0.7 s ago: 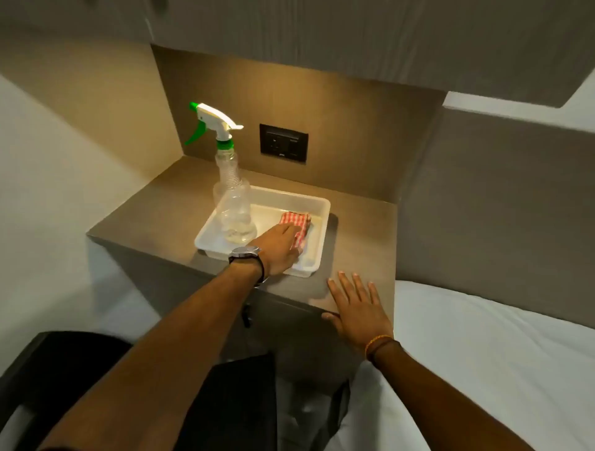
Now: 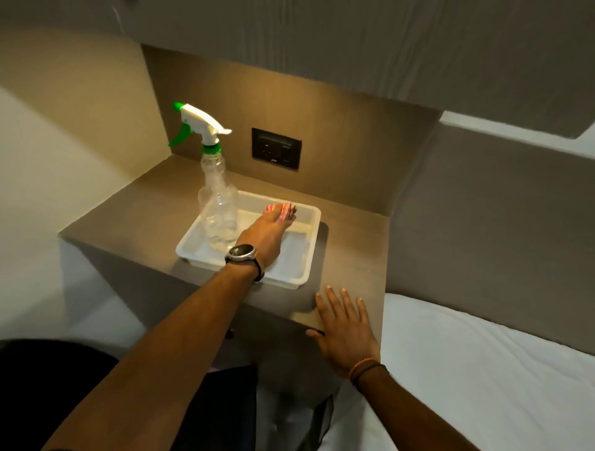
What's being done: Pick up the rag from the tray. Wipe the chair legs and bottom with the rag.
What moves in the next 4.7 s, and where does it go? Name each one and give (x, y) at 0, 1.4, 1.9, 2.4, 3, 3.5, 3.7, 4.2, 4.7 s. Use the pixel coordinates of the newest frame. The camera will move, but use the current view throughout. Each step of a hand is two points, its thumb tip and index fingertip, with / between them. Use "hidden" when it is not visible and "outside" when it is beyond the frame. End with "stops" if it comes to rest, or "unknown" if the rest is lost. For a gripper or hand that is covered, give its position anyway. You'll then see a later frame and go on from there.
red and white checkered rag: (281, 212) outside outside outside outside outside outside outside outside
left hand: (271, 238)/(293, 214) outside outside outside outside outside outside outside outside
right hand: (310, 331)/(321, 299) outside outside outside outside outside outside outside outside

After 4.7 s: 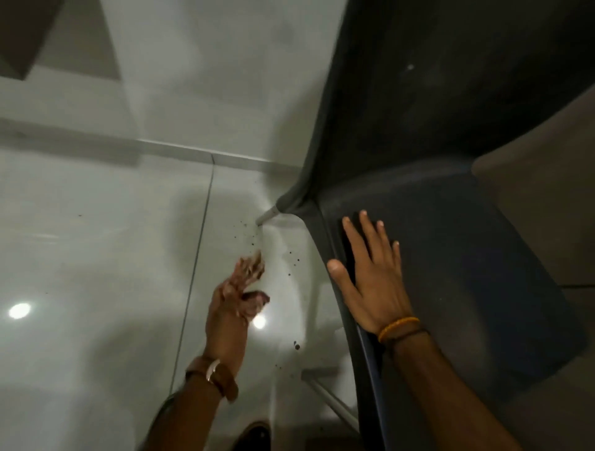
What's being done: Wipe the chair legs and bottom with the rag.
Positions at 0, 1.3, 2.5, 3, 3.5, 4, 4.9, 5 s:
red and white checkered rag: (249, 284) (266, 208) (267, 204) (260, 206) (273, 200) (264, 204) (276, 192) (267, 192)
left hand: (249, 290)/(253, 264) (264, 206)/(272, 201) (265, 198)/(273, 198) (255, 202)/(264, 200) (270, 196)/(281, 194) (261, 204)/(264, 202) (284, 203)/(285, 195) (277, 211)/(271, 184)
right hand: (336, 256)/(348, 218) (318, 231)/(329, 196) (318, 231)/(330, 195) (315, 233)/(326, 196) (314, 232)/(330, 195) (316, 234)/(329, 197) (318, 233)/(333, 198) (318, 235)/(334, 200)

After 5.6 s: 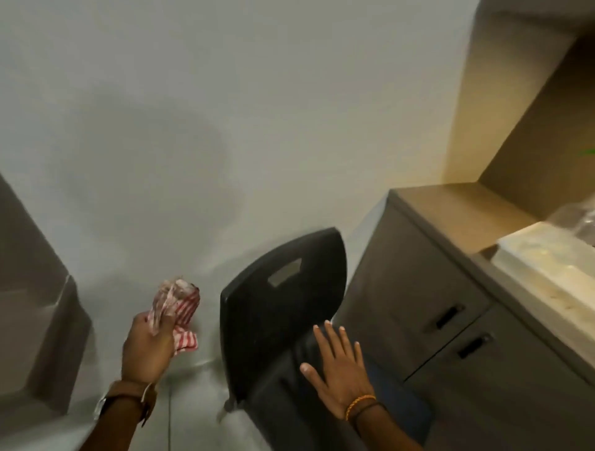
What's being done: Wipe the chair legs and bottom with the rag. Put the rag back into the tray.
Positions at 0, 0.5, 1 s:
red and white checkered rag: (177, 312) (438, 229) outside
left hand: (176, 305)/(170, 317) (429, 234)/(421, 228) outside
right hand: (305, 363)/(317, 324) (527, 282)/(544, 244) outside

